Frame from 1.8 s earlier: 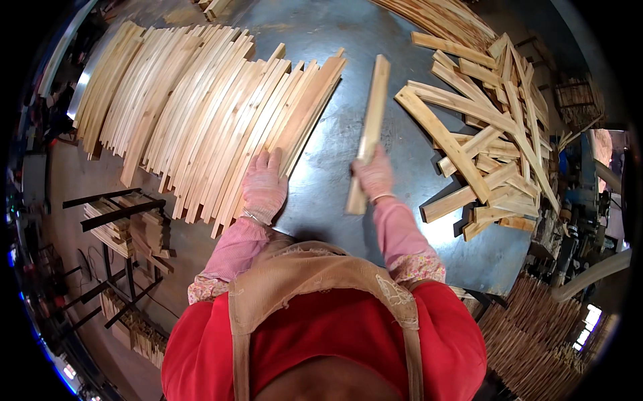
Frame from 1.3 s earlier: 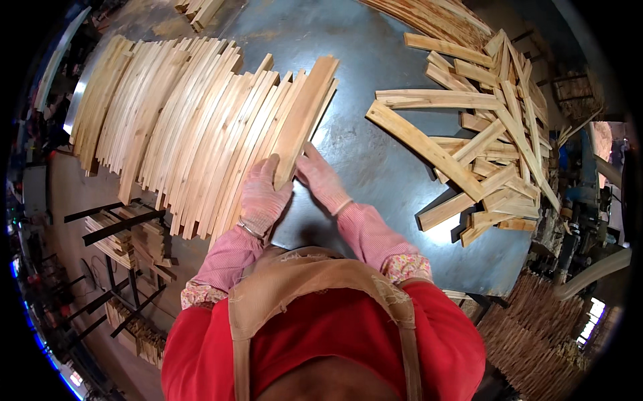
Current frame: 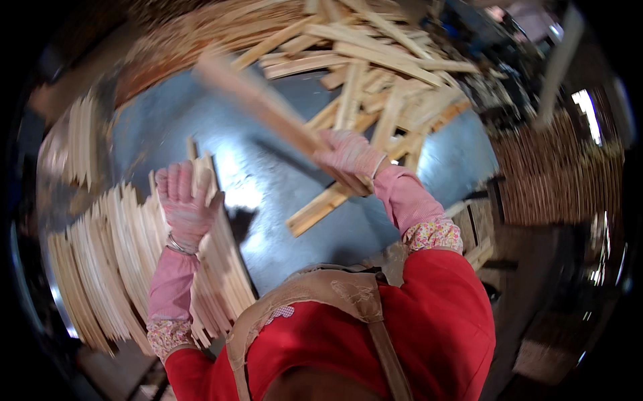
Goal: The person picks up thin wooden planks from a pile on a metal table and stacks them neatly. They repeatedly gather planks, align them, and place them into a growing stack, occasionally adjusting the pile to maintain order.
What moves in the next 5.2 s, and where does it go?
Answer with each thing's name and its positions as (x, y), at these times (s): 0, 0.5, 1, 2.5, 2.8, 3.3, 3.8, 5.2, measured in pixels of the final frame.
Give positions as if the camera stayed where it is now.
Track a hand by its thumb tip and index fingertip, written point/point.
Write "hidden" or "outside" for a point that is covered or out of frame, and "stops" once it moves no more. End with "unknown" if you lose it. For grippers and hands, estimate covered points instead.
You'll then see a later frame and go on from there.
streaked wooden plank: (284, 122) (498, 195) (487, 221) hidden hidden hidden hidden hidden
golden wooden plank: (330, 200) (330, 200) (330, 200) (350, 153) (227, 202) (219, 205) (219, 205) hidden
knotted pale wooden plank: (350, 97) (350, 97) (350, 97) (350, 97) (350, 97) (352, 105) (340, 111) (309, 186)
left hand: (218, 192)/(204, 164) (419, 203)/(407, 200) (430, 239)/(426, 228) (248, 260)/(224, 248) (246, 257)/(223, 250) (275, 204)/(260, 193) (329, 157)/(314, 157) (308, 204)/(303, 210)
right hand: (318, 155)/(317, 139) (446, 188)/(442, 182) (463, 226)/(460, 227) (341, 175)/(342, 169) (255, 267)/(252, 251) (340, 125)/(360, 122) (342, 156)/(333, 148) (315, 155)/(304, 131)

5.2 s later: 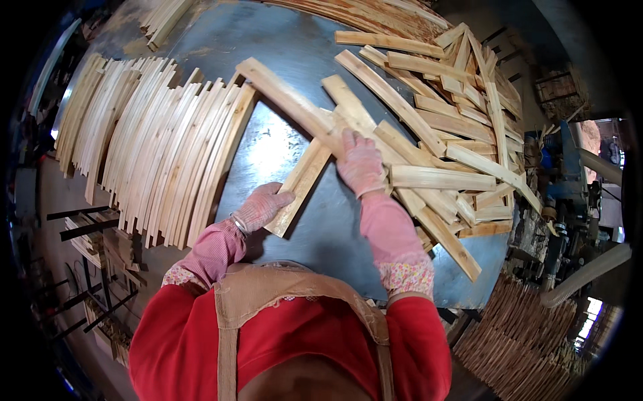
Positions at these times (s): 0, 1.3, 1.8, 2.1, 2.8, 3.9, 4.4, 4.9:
pinkish wooden plank: (296, 105) (348, 69) stops
long pale wooden plank: hidden (384, 160) (246, 149) (252, 151) hidden hidden hidden hidden
pale wooden plank: hidden (398, 163) (384, 153) (362, 174) (113, 127) hidden hidden hidden
brown knotted wooden plank: hidden (338, 154) (338, 154) (338, 154) (320, 160) (275, 176) hidden hidden
bundle of aligned planks: (186, 155) (186, 155) (186, 155) (186, 155) (186, 155) (182, 176) (184, 160) (182, 168)
row of aligned planks: (106, 120) (106, 120) (106, 120) (106, 120) (106, 120) (77, 139) (61, 133) (75, 152)
left hand: (293, 195)/(289, 197) (325, 195)/(313, 174) (224, 210)/(212, 185) (304, 208)/(292, 184) (98, 150)/(96, 146) (114, 184)/(100, 172) (89, 157)/(81, 148) (109, 174)/(94, 163)
right hand: (339, 161)/(347, 133) (291, 230)/(288, 233) (389, 173)/(401, 154) (338, 193)/(334, 170) (313, 171)/(328, 170) (252, 182)/(278, 171) (270, 183)/(296, 181) (269, 188)/(296, 182)

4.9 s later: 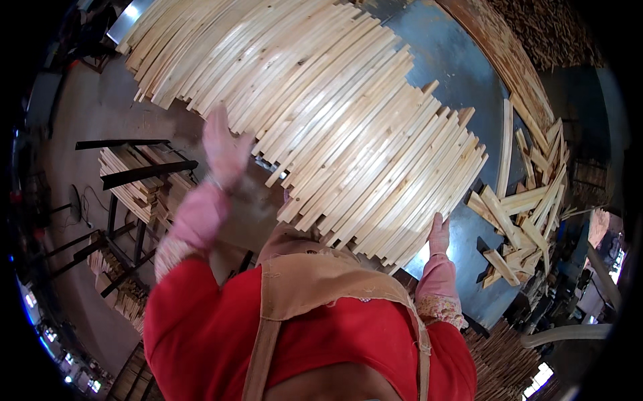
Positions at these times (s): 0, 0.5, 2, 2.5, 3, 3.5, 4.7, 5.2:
bundle of aligned planks: (377, 170) (408, 180) (479, 110) (398, 186) (390, 180) (384, 161) (387, 157) (378, 153)
left hand: (246, 132)/(221, 107) (306, 228)/(300, 225) (391, 90)/(391, 68) (333, 176)/(336, 129) (314, 170)/(327, 156) (292, 201)/(284, 196) (334, 168)/(319, 148) (179, 87)/(169, 78)
right hand: (437, 214)/(448, 211) (469, 200)/(460, 197) (545, 192)/(536, 170) (475, 233)/(463, 223) (444, 240)/(434, 235) (441, 219)/(441, 217) (436, 215)/(437, 211) (448, 204)/(446, 193)

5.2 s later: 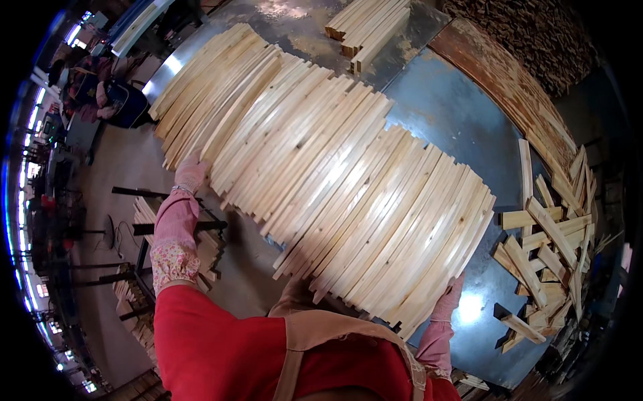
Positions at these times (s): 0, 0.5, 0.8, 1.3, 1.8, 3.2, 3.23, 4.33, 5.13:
bundle of aligned planks: (392, 229) (368, 193) (330, 170) (327, 161) (326, 151) stops
row of aligned planks: (266, 125) (251, 109) (233, 87) (246, 73) stops
tan wooden plank: hidden hidden hidden hidden hidden (481, 191) (480, 191) (474, 243) (379, 209)
light wooden plank: hidden hidden hidden hidden hidden hidden hidden (541, 200) (521, 247)
left hand: (207, 161)/(199, 151) (190, 127)/(189, 125) (175, 99)/(162, 91) (332, 245)/(331, 208) (342, 235)/(338, 218) (335, 239)/(332, 207) (334, 240)/(330, 207) (419, 257)/(423, 223) (334, 255)/(321, 242)
right hand: (458, 277)/(459, 265) (427, 246)/(433, 238) (391, 211)/(398, 209) (403, 153)/(429, 143) (417, 119)/(432, 111) (473, 196)/(481, 177) (471, 194)/(478, 179) (523, 180)/(529, 168) (479, 286)/(498, 277)

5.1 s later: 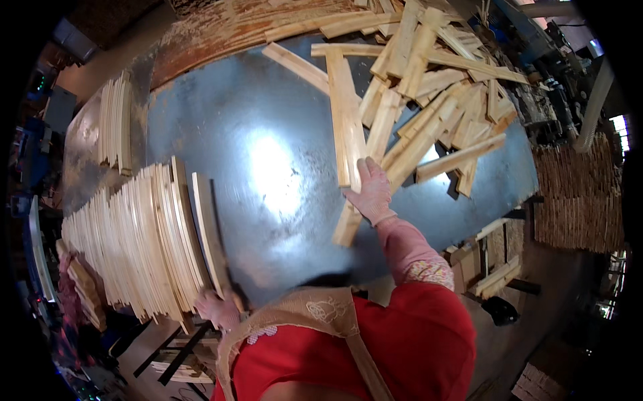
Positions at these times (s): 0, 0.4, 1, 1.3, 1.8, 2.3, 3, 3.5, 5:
pinkish wooden plank: (299, 68) (299, 68) (299, 68) (299, 68) (299, 68) (299, 68) (299, 68) (299, 68) (302, 197)
tan wooden plank: (209, 236) (199, 248) hidden hidden hidden hidden hidden hidden hidden
light wooden plank: (347, 118) (273, 198) (202, 231) hidden hidden hidden hidden hidden hidden
grained wooden plank: (368, 165) (368, 165) (303, 199) (204, 228) (202, 224) (202, 224) hidden hidden hidden
yellowish wooden plank: hidden (338, 131) (338, 131) (338, 131) (340, 116) (310, 171) (209, 220) (212, 232) hidden
yellow knotted wooden plank: hidden (352, 50) (352, 50) (352, 50) (352, 50) (352, 50) (307, 131) (251, 195) (214, 231)
left hand: (223, 289)/(209, 290) (254, 245)/(254, 238) (219, 281)/(201, 271) (216, 280)/(202, 273) (240, 250)/(229, 238) (302, 206)/(304, 204) (218, 276)/(197, 268) (265, 217)/(270, 214) (305, 210)/(308, 208)
right hand: (348, 189)/(357, 163) (294, 241)/(297, 216) (300, 248)/(297, 231) (231, 292)/(231, 273) (344, 167)/(360, 149) (370, 72)/(377, 62) (340, 165)/(349, 138) (299, 119)/(306, 107) (361, 174)/(375, 152)

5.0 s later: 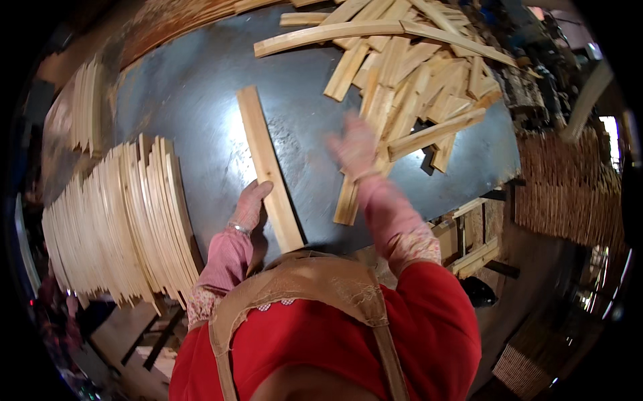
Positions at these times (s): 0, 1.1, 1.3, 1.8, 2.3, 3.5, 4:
thin pale wooden plank: hidden (209, 161) (188, 174) (193, 173) (193, 173) hidden hidden
smooth wooden plank: hidden (332, 57) (324, 64) (252, 53) (233, 170) (189, 176) (179, 139)
orange-tinted wooden plank: hidden (249, 57) (249, 57) (225, 65) (244, 166) (182, 155) hidden
left hand: (269, 182)/(273, 179) (211, 226)/(187, 211) (204, 240)/(175, 227) (206, 235)/(178, 226) (207, 230)/(182, 221) (209, 228)/(200, 222) (212, 207)/(213, 204)
right hand: (328, 143)/(344, 121) (281, 130)/(266, 113) (325, 84)/(310, 63) (263, 67)/(254, 45) (254, 166)/(244, 182) (219, 216)/(218, 215) (203, 160)/(201, 155)

